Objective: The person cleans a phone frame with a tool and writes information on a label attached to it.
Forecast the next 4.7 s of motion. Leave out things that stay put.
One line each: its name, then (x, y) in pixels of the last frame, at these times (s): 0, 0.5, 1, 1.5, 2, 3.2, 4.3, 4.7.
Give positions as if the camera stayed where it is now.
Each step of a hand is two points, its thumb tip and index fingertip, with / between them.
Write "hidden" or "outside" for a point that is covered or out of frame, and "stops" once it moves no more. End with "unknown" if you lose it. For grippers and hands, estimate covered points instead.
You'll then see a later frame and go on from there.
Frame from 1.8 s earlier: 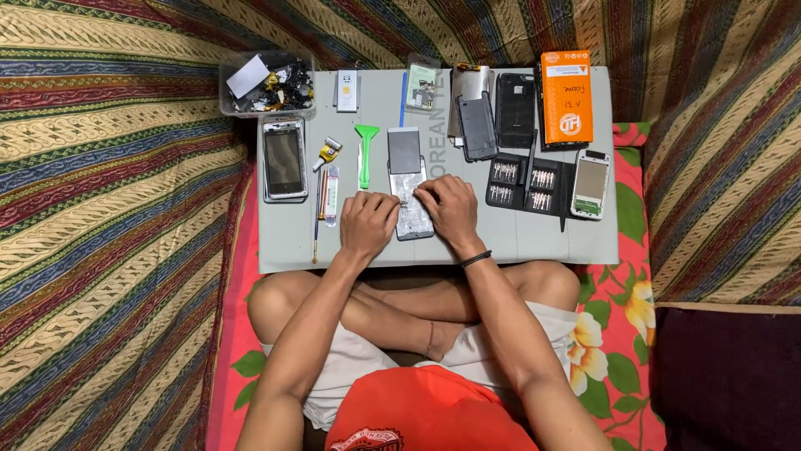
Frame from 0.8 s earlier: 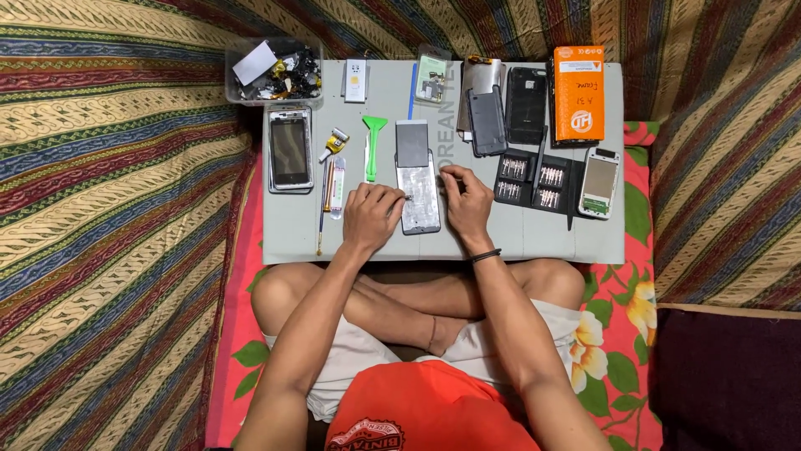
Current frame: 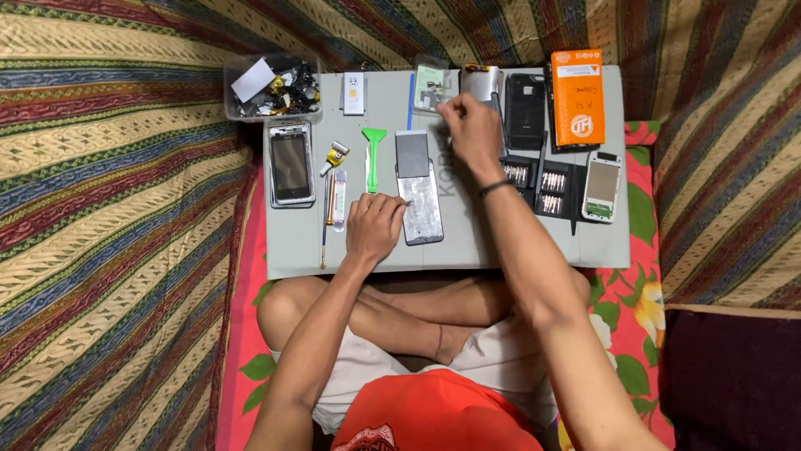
small silver screwdriver bit: (408, 203) (409, 205) (410, 207) (414, 209) (412, 207) (404, 205) (429, 204) (428, 207)
left hand: (404, 206)/(401, 204) (406, 208)/(402, 206) (405, 209)/(403, 205) (408, 212)/(408, 208) (404, 212)/(403, 197) (397, 208)/(397, 208) (429, 210)/(423, 197) (423, 211)/(425, 205)
right hand: (439, 108)/(449, 114) (436, 156)/(442, 157) (463, 150)/(461, 146) (421, 214)/(417, 205) (422, 208)/(420, 203) (433, 201)/(425, 200) (442, 201)/(435, 204) (434, 209)/(430, 207)

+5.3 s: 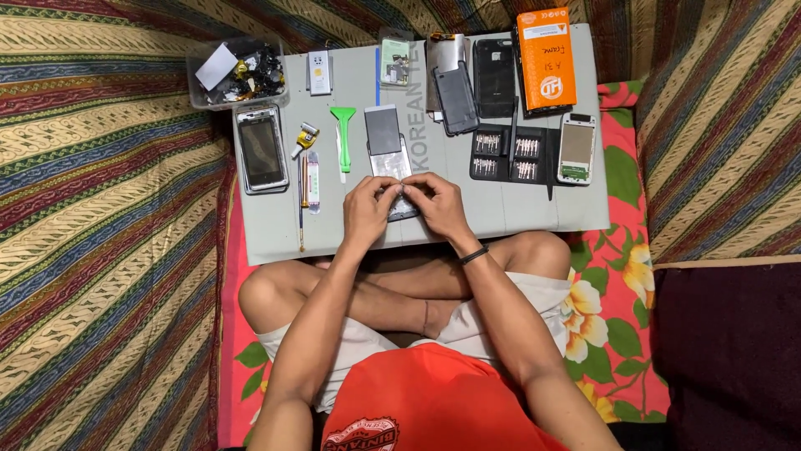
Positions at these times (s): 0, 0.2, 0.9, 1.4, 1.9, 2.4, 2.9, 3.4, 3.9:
small silver screwdriver bit: (400, 184) (407, 182) (402, 185) hidden hidden hidden (453, 165) (463, 173) hidden
left hand: (398, 188)/(397, 187) (396, 187)/(394, 183) (399, 188)/(400, 184) (397, 190)/(396, 191) (396, 185)/(398, 191) (395, 182)/(396, 185) (380, 187)/(378, 182) (385, 195)/(383, 190) (387, 196)/(387, 191)
right hand: (404, 189)/(402, 182) (414, 182)/(412, 178) (408, 182)/(402, 188) (388, 178)/(384, 170) (390, 178)/(382, 172) (392, 179)/(384, 175) (453, 170)/(457, 148) (461, 176)/(465, 158) (497, 140)/(493, 134)

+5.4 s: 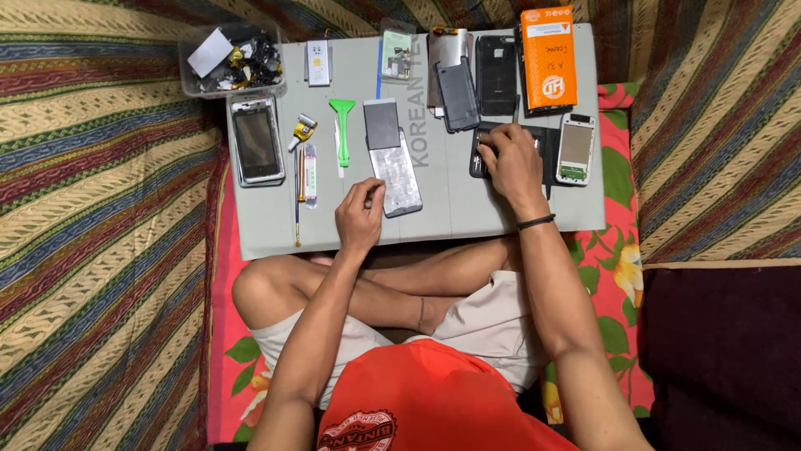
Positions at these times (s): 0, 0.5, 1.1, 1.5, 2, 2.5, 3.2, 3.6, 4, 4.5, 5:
left hand: (382, 187)/(382, 182) (389, 193)/(387, 188) (390, 194)/(390, 189) (391, 195)/(392, 190) (392, 195)/(394, 190) stops
right hand: (481, 148)/(484, 144) (402, 192)/(401, 178) (496, 159)/(497, 157) (494, 156)/(495, 155) (490, 149)/(493, 151) (488, 151)/(490, 155) (486, 147)/(491, 153) (486, 177)/(489, 171) (505, 177)/(512, 162) (486, 172)/(495, 149) (479, 180)/(485, 152)

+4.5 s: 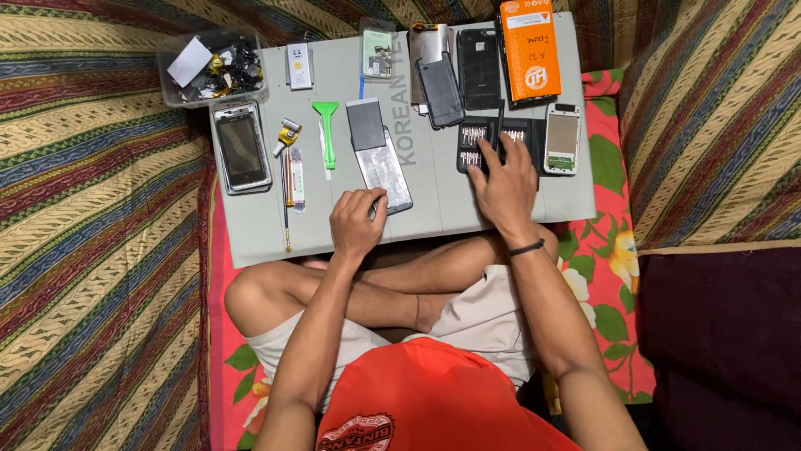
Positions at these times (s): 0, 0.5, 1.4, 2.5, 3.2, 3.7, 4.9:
dark grey phone battery: (365, 125) (365, 125) (365, 125) (365, 125) (365, 125) (365, 125) (385, 165)
black tweezers: (536, 157) (536, 157) (536, 157) (492, 140) stops
left hand: (384, 197)/(385, 192) (385, 196)/(385, 192) (385, 198)/(386, 194) (383, 197)/(383, 192) (378, 193)/(376, 186) (380, 179)/(378, 169) (404, 198)/(390, 127)
right hand: (472, 166)/(480, 142) (466, 174)/(471, 146) (472, 173)/(469, 147) (497, 178)/(500, 162) (429, 188)/(429, 177) (401, 197)/(401, 192) (419, 193)/(406, 187)

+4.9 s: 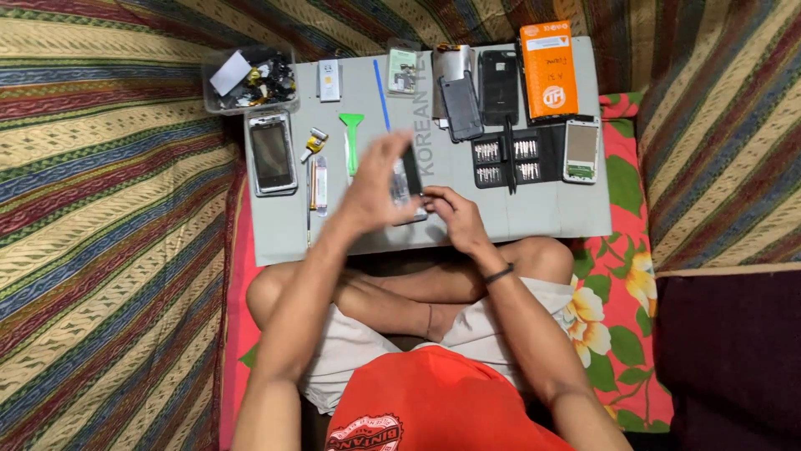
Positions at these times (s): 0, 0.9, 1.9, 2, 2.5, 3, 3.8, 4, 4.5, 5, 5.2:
dark grey phone battery: (405, 169) (468, 106) (457, 107) stops
thin dark-handled brush: (309, 210) (309, 210) (309, 210) (309, 210) (302, 188) (298, 190) (386, 204) (391, 207) (390, 207) (438, 120) (428, 95)
left hand: (421, 202)/(412, 133) (401, 217)/(395, 198) (403, 217)/(394, 199) (403, 217)/(394, 198) (322, 212)/(311, 203) (303, 222)/(288, 207) (360, 215)/(366, 206) (382, 198)/(387, 197) (389, 204)/(395, 197) (378, 194)/(373, 173) (378, 196)/(375, 177)
right hand: (435, 199)/(423, 192) (482, 115)/(487, 105) (434, 155)/(438, 148) (414, 186)/(416, 177) (410, 189)/(411, 180) (412, 189)/(412, 181) (402, 208)/(404, 189) (411, 218)/(411, 214) (422, 229)/(421, 222) (449, 155)/(454, 141) (437, 140)/(440, 129)

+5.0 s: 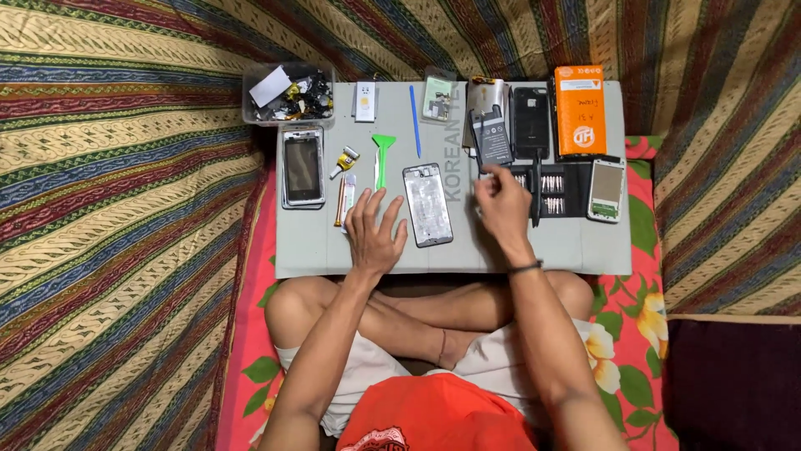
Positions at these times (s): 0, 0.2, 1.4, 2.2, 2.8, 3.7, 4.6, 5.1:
silver phone frame: (427, 204) (427, 204) (427, 204) (427, 204) (427, 204) (422, 205) (403, 200) (413, 195)
thin dark-handled brush: (477, 153) (469, 128) (452, 130) stops
small copper-coloured screwdriver: (340, 202) (340, 202) (334, 192) (408, 195) (455, 143) stops
left hand: (404, 218)/(402, 197) (405, 219)/(404, 201) (343, 210)/(335, 200) (405, 218)/(386, 205) (397, 220)/(396, 213) (424, 246)/(420, 227) (397, 221)/(385, 196) (400, 221)/(390, 195)
right hand: (478, 185)/(484, 172) (466, 169)/(470, 158) (450, 186)/(449, 182) (418, 194)/(416, 200) (447, 143)/(465, 128) (429, 215)/(438, 202) (428, 217)/(429, 203) (426, 219)/(430, 204)

